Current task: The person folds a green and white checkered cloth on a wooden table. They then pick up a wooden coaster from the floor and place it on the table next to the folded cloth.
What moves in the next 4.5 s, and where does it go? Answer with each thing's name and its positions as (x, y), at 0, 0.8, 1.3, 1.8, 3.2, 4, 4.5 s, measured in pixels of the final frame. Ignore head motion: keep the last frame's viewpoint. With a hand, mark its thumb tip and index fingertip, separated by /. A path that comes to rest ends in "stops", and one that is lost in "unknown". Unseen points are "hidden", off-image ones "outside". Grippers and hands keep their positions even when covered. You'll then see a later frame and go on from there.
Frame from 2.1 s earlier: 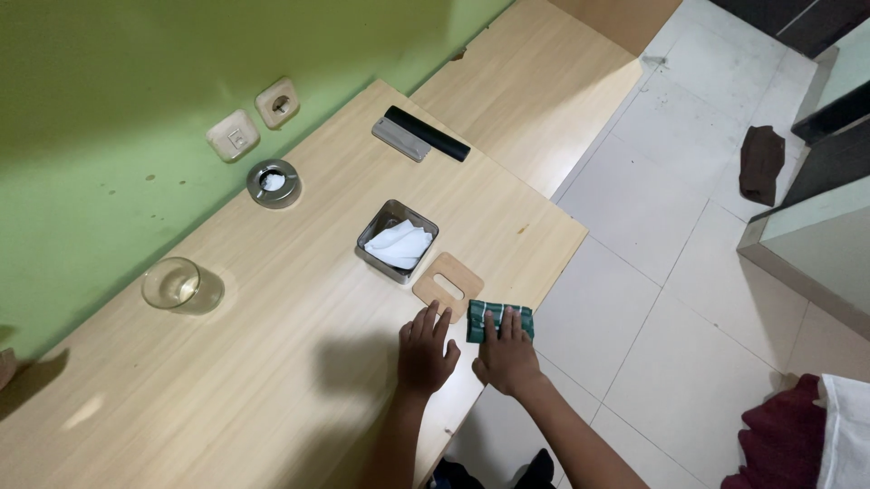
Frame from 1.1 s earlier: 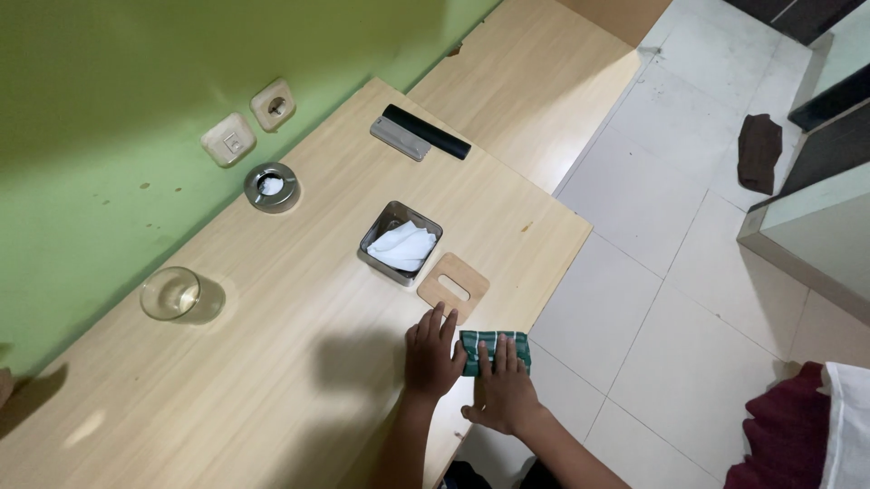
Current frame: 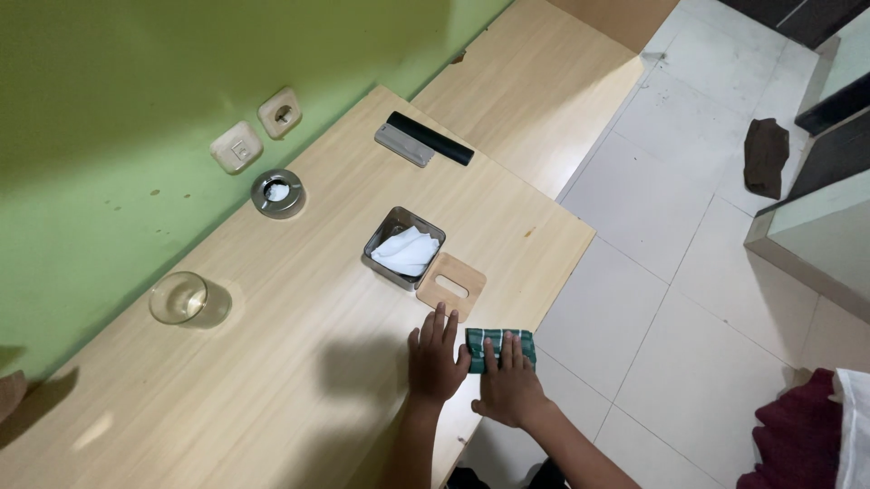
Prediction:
green and white checkered cloth: (500, 349) (504, 320) (501, 353) (501, 351) (551, 233) (560, 250) (539, 246)
left hand: (463, 348)/(453, 310) (464, 347)/(452, 310) (465, 350)/(454, 312) (464, 348)/(454, 311) (502, 316)/(474, 296) (528, 333)/(487, 314) (536, 337)/(481, 315)
right hand: (474, 404)/(492, 340) (479, 365)/(493, 311) (480, 400)/(493, 344) (483, 398)/(494, 342) (554, 264)/(536, 229) (571, 284)/(545, 247) (549, 282)/(526, 244)

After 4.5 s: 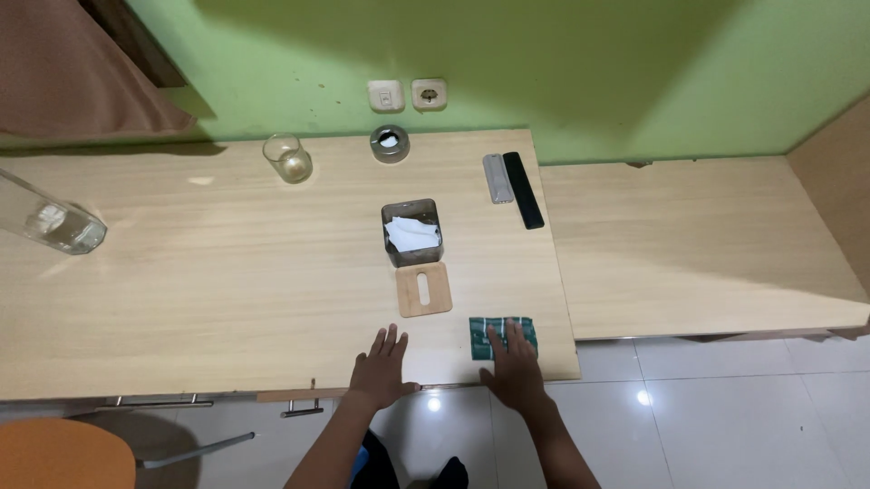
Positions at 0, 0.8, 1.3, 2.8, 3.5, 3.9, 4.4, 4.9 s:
green and white checkered cloth: (503, 338) (479, 355) (518, 332) (488, 330) (471, 297) (457, 326) (462, 311) (484, 310)
slotted wooden lid: (424, 289) (424, 289) (424, 289) (424, 289) (416, 291) (403, 296) (415, 276) (415, 276)
left hand: (418, 390)/(402, 334) (417, 365)/(407, 333) (421, 367)/(411, 331) (419, 368)/(407, 332) (419, 368)/(407, 332) (418, 368)/(405, 332) (425, 372)/(411, 337) (442, 358)/(426, 327)
right hand: (481, 372)/(493, 326) (459, 393)/(469, 345) (492, 360)/(508, 320) (460, 360)/(475, 320) (452, 325)/(463, 286) (445, 361)/(449, 316) (454, 346)/(450, 301) (495, 341)/(470, 305)

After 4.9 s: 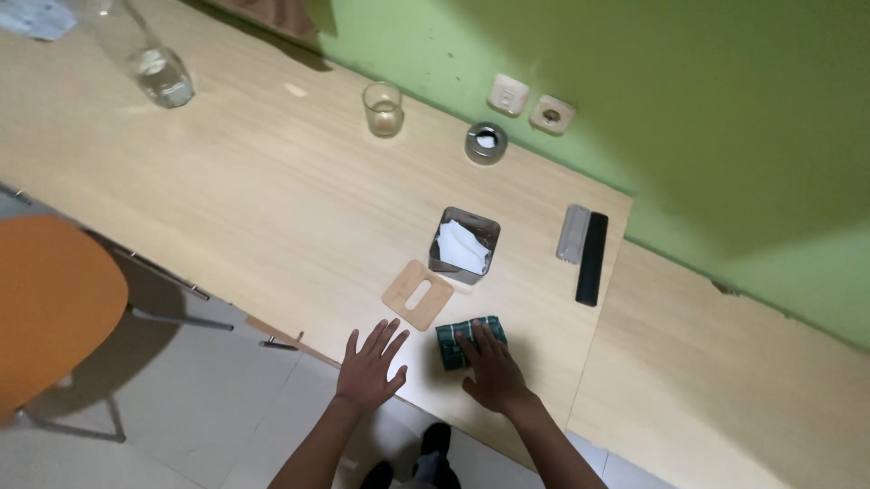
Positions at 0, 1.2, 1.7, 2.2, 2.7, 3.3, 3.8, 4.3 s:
green and white checkered cloth: (470, 342) (543, 347) (534, 307) (521, 352) (521, 352) (542, 379) (523, 374) (508, 362)
left hand: (405, 366)/(405, 328) (523, 405)/(482, 387) (535, 402)/(493, 395) (545, 405)/(505, 400) (542, 395)/(508, 395) (560, 364)/(528, 357) (542, 358)/(511, 350) (528, 345)/(494, 342)
right hand: (465, 378)/(459, 330) (552, 373)/(527, 347) (540, 331)/(520, 303) (538, 321)/(513, 303) (531, 309)/(513, 281) (531, 313)/(512, 284) (538, 323)/(511, 305) (540, 321)/(513, 306)

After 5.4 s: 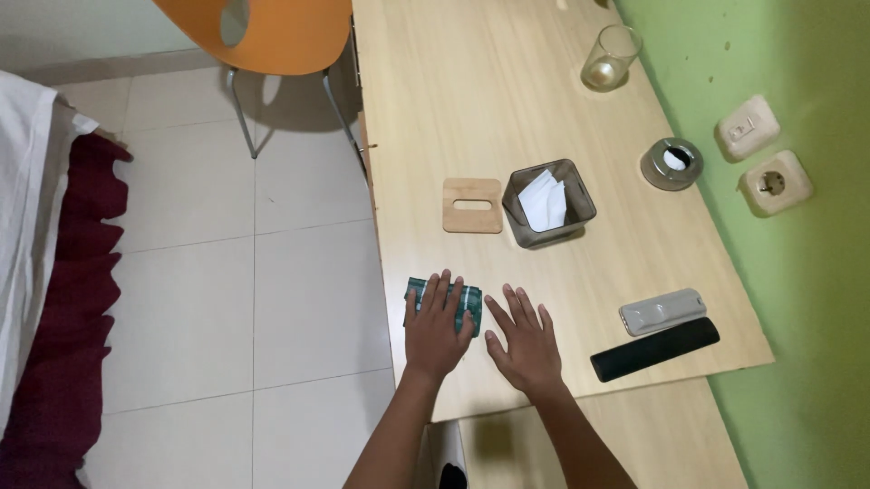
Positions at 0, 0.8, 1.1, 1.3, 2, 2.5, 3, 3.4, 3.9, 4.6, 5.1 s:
green and white checkered cloth: (443, 306) (441, 307) (441, 307) (441, 305) (440, 307) (436, 304) (432, 308) (444, 315) (463, 324) (542, 270) (505, 288)
gray tissue box: (548, 202) (548, 202) (548, 202) (548, 202) (548, 202) (548, 202) (548, 202) (548, 202) (548, 202) (542, 197) (544, 180)
left hand: (466, 313)/(456, 279) (464, 317)/(458, 283) (465, 317)/(458, 283) (465, 315)/(458, 282) (463, 312)/(456, 280) (460, 311)/(452, 277) (457, 316)/(447, 281) (444, 342)/(423, 305) (469, 350)/(447, 309) (475, 352)/(436, 294) (478, 350)/(437, 294)
right hand: (489, 336)/(490, 298) (486, 332)/(490, 296) (487, 331)/(492, 296) (486, 331)/(491, 295) (488, 331)/(489, 295) (485, 331)/(487, 296) (481, 334)/(482, 298) (481, 335)/(490, 296) (472, 348)/(478, 301) (544, 288)/(542, 269) (508, 312)/(502, 283)

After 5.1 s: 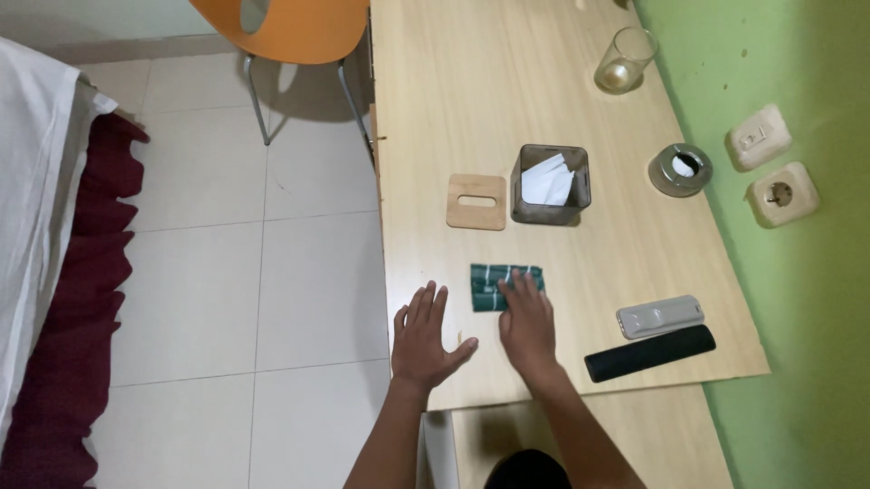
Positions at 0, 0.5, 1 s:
green and white checkered cloth: (507, 288) (513, 308) (483, 334)
right hand: (508, 311)/(504, 283) (506, 336)/(506, 307) (530, 324)/(539, 289)

